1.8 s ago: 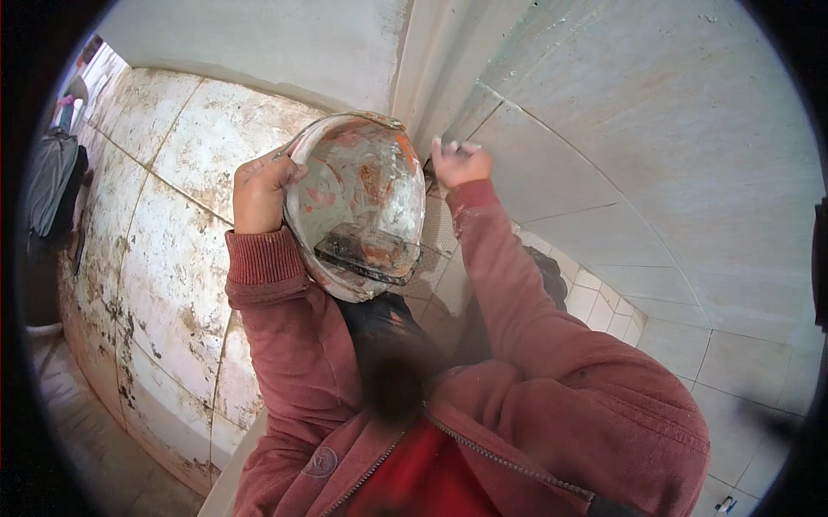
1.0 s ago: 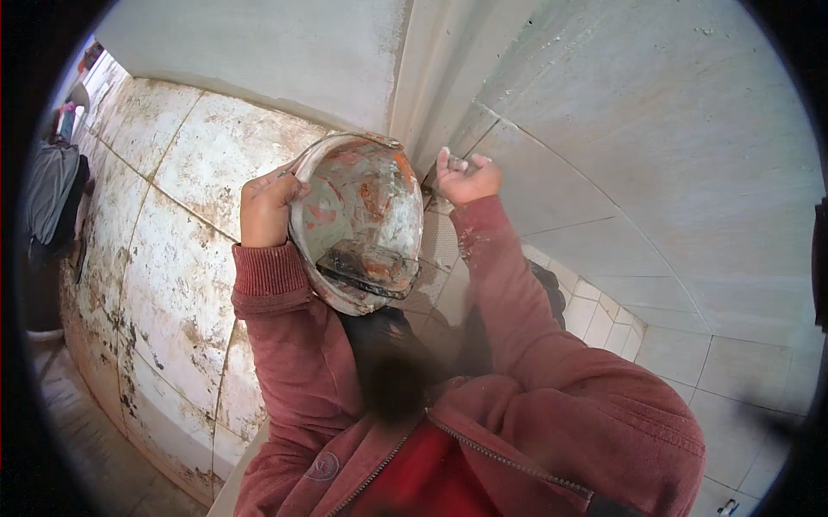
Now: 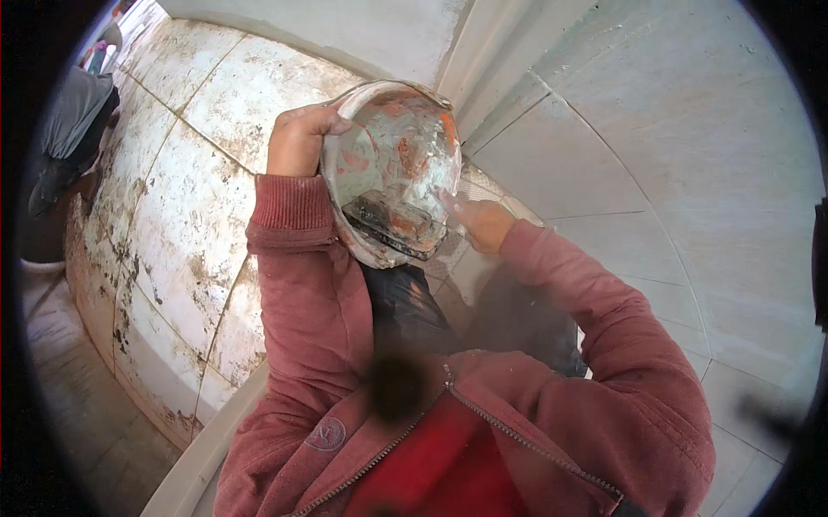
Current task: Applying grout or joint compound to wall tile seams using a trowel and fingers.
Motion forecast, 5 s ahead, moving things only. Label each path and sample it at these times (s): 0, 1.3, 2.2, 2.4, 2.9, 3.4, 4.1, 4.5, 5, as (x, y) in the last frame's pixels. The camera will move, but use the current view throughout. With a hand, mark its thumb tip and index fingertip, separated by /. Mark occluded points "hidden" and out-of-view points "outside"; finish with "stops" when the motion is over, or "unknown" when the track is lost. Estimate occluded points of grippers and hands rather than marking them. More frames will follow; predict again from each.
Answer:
grout-coated orange bucket: (392, 172) (398, 168) (379, 173) (374, 173) (384, 169) (381, 171) (382, 168) (377, 176) (374, 170)
left hand: (337, 115)/(351, 113) (347, 118)/(365, 107) (323, 124)/(331, 133) (318, 127)/(325, 135) (330, 125)/(341, 123) (327, 128)/(338, 121) (331, 126)/(337, 130) (334, 136)/(345, 117) (333, 125)/(342, 115)
right hand: (474, 224)/(442, 188) (486, 224)/(456, 176) (478, 152)/(476, 150) (479, 167)/(478, 163) (477, 155)/(477, 154) (480, 153)/(478, 151) (458, 164)/(446, 148) (361, 173)/(358, 169) (478, 159)/(470, 152)

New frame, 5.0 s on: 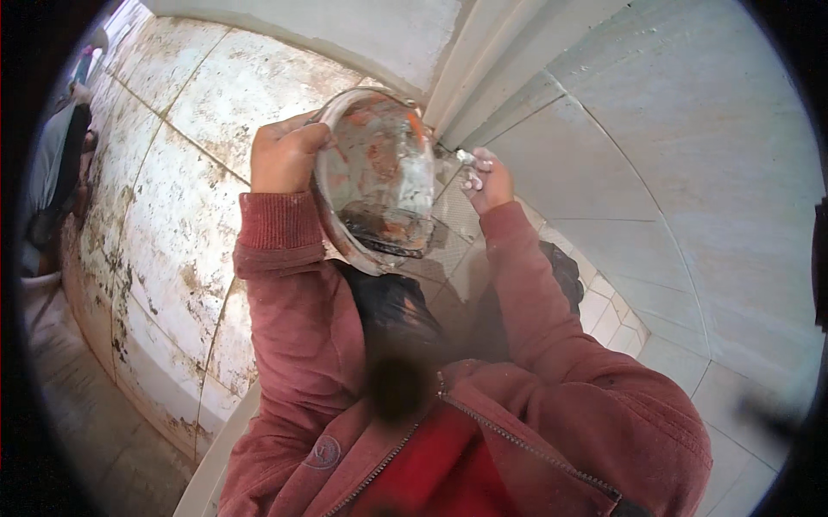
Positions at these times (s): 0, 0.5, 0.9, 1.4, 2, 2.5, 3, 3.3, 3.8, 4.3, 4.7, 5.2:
grout-coated orange bucket: (373, 180) (382, 180) (384, 177) (375, 178) (379, 179) (390, 181) (395, 181) (442, 201) (565, 298) (534, 339) (500, 378) (548, 374)
black rectangular grout float: (386, 233) (386, 233) (386, 233) (386, 233) (386, 233) (386, 233) (386, 233) (411, 233) (562, 278) (603, 348) (630, 329) (645, 367)
left hand: (326, 132)/(335, 119) (340, 148)/(351, 130) (341, 144)/(354, 126) (340, 144)/(351, 127) (343, 146)/(352, 127) (343, 144)/(354, 125) (332, 130)/(349, 119) (383, 143)/(401, 122) (556, 272)/(555, 238) (452, 371)/(439, 320) (388, 443)/(373, 432) (469, 443)/(430, 400)
right hand: (481, 158)/(473, 151) (476, 153)/(472, 152) (471, 157)/(469, 155) (481, 162)/(482, 162) (538, 123)/(538, 121) (453, 203)/(458, 166) (461, 218)/(453, 182) (417, 232)/(422, 194) (561, 240)/(535, 233) (588, 321)/(581, 284) (622, 312)/(604, 328) (629, 334)/(616, 309)

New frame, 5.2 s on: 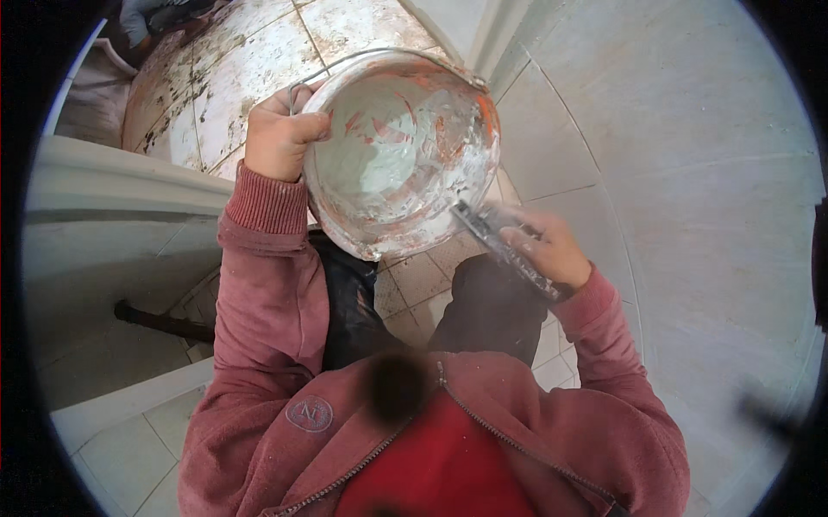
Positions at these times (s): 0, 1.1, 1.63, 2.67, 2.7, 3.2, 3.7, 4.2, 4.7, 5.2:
grout-coated orange bucket: (401, 154) (379, 166) (390, 170) stops
black rectangular grout float: (510, 251) (559, 258) (582, 218) (570, 180) (573, 178) (571, 162) (565, 155) (554, 145) (540, 137) (538, 126)
left hand: (324, 127)/(328, 93) (317, 128)/(319, 107) (325, 130)/(327, 101) (329, 132)/(334, 104) (329, 133)/(335, 104) (330, 130)/(337, 99) (331, 131)/(338, 100) (334, 133)/(340, 102) (338, 134)/(342, 102) (344, 134)/(351, 102)
right hand: (510, 230)/(503, 201) (554, 251)/(572, 228) (566, 218)/(576, 185) (559, 179)/(564, 149) (561, 176)/(567, 147) (556, 162)/(559, 130) (547, 146)/(549, 121) (535, 133)/(537, 112) (522, 122)/(527, 102) (518, 110)/(523, 93)

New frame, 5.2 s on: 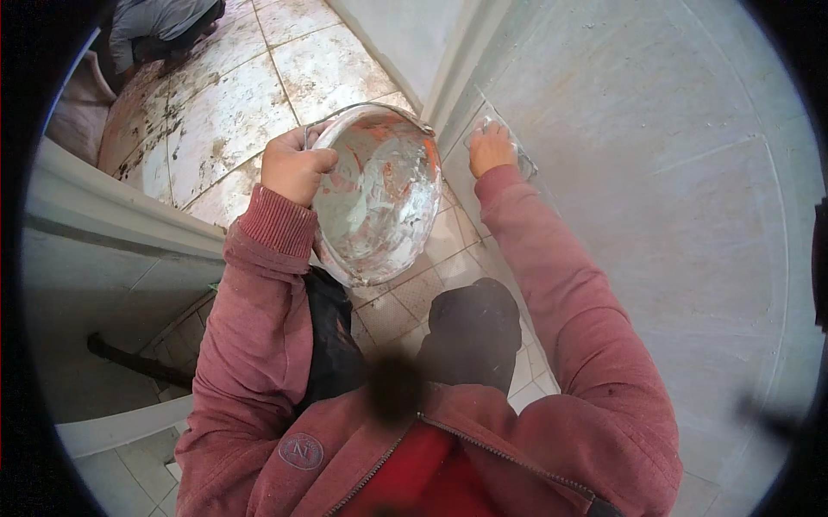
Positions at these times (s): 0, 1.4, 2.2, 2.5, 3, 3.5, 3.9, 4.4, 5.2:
grout-coated orange bucket: (374, 194) (373, 193) (374, 190) (376, 190) (377, 189) (374, 185) (389, 192) (389, 195) (398, 187)
black rectangular grout float: (499, 151) (486, 187) (485, 151) (474, 132) (469, 244) (480, 269) (476, 265) (443, 278) (435, 246)
left hand: (333, 158)/(338, 129) (327, 153)/(333, 125) (322, 156)/(333, 126) (330, 156)/(339, 127) (329, 146)/(329, 121) (301, 150)/(302, 121) (338, 148)/(339, 120) (335, 156)/(337, 124) (343, 150)/(344, 119)
right hand: (480, 139)/(484, 123) (483, 191)/(505, 162) (478, 150)/(506, 134) (468, 130)/(492, 112) (473, 250)/(477, 207) (493, 281)/(481, 253) (480, 246)/(481, 218) (437, 250)/(430, 254) (430, 248)/(416, 235)

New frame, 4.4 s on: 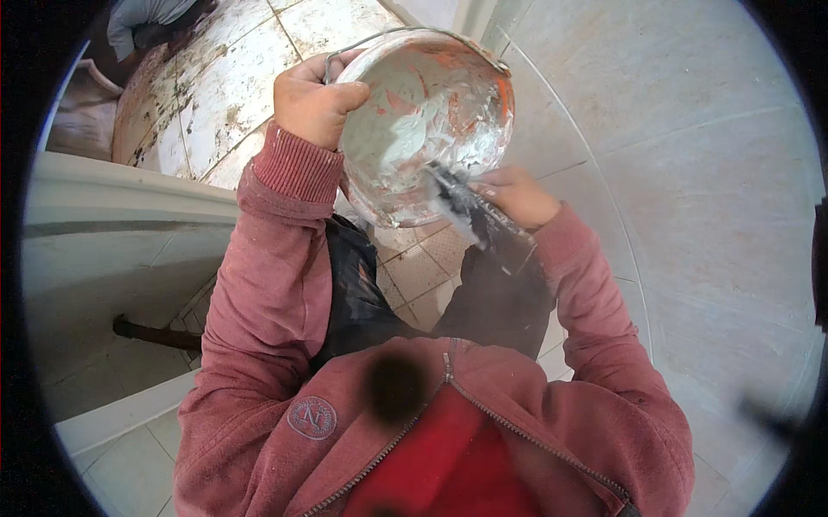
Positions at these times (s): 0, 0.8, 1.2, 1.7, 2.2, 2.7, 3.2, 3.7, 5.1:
grout-coated orange bucket: (422, 128) (430, 121) (400, 135) (406, 133) (407, 131) (409, 134) (409, 130) stops
black rectangular grout float: (481, 217) (471, 184) (574, 217) (570, 201) (575, 202) (581, 203) (573, 184) (569, 208) (549, 225)
left hand: (362, 91)/(361, 61) (370, 86)/(369, 58) (342, 94)/(338, 69) (354, 92)/(353, 68) (350, 89)/(349, 65) (354, 94)/(353, 69) (354, 90)/(350, 66) (357, 87)/(354, 65) (364, 85)/(362, 62)
right hand: (474, 188)/(467, 194) (467, 186)/(451, 174) (562, 219)/(571, 202) (552, 203)/(555, 187) (561, 197)/(564, 187) (565, 196)/(569, 186) (570, 191)/(575, 172) (544, 201)/(545, 191) (547, 214)/(560, 203)

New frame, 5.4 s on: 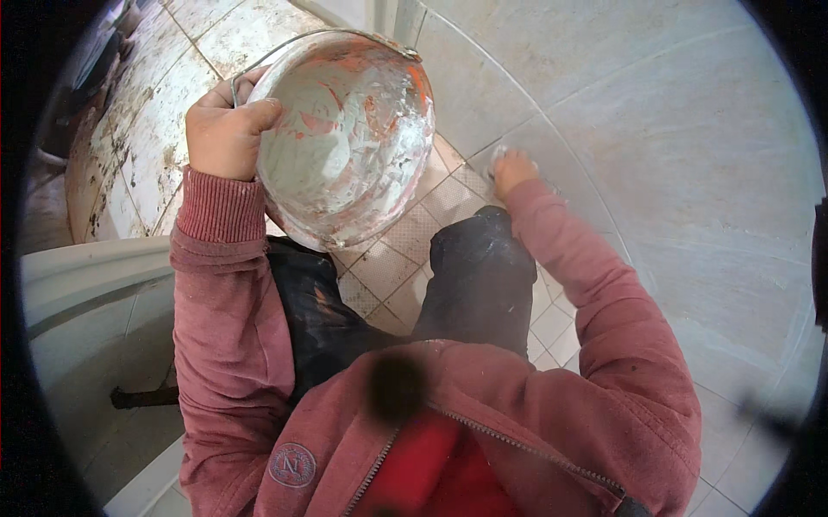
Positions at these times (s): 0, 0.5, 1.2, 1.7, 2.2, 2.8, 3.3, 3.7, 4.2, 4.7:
grout-coated orange bucket: (343, 138) (341, 137) (345, 132) (340, 126) (333, 123) (339, 122) (333, 121) (343, 123) (347, 117) (342, 115)
black rectangular grout float: (520, 176) (514, 158) (538, 150) (503, 173) (501, 157) (516, 142) (485, 162) (494, 176) stops
left hand: (273, 105)/(269, 77) (280, 106)/(274, 77) (286, 97)/(284, 71) (280, 101)/(278, 71) (278, 101)/(279, 71) (285, 95)/(285, 65) (287, 99)/(290, 71) (298, 107)/(300, 77) (294, 102)/(297, 85) (283, 103)/(291, 68)
right hand: (503, 178)/(503, 157) (487, 166)/(488, 157) (535, 163)/(542, 133) (477, 175)/(480, 169) (476, 170)/(477, 166) (512, 159)/(507, 131) (468, 167)/(470, 159) (465, 179)/(468, 178) (471, 174)/(475, 170) (460, 168)/(463, 168)

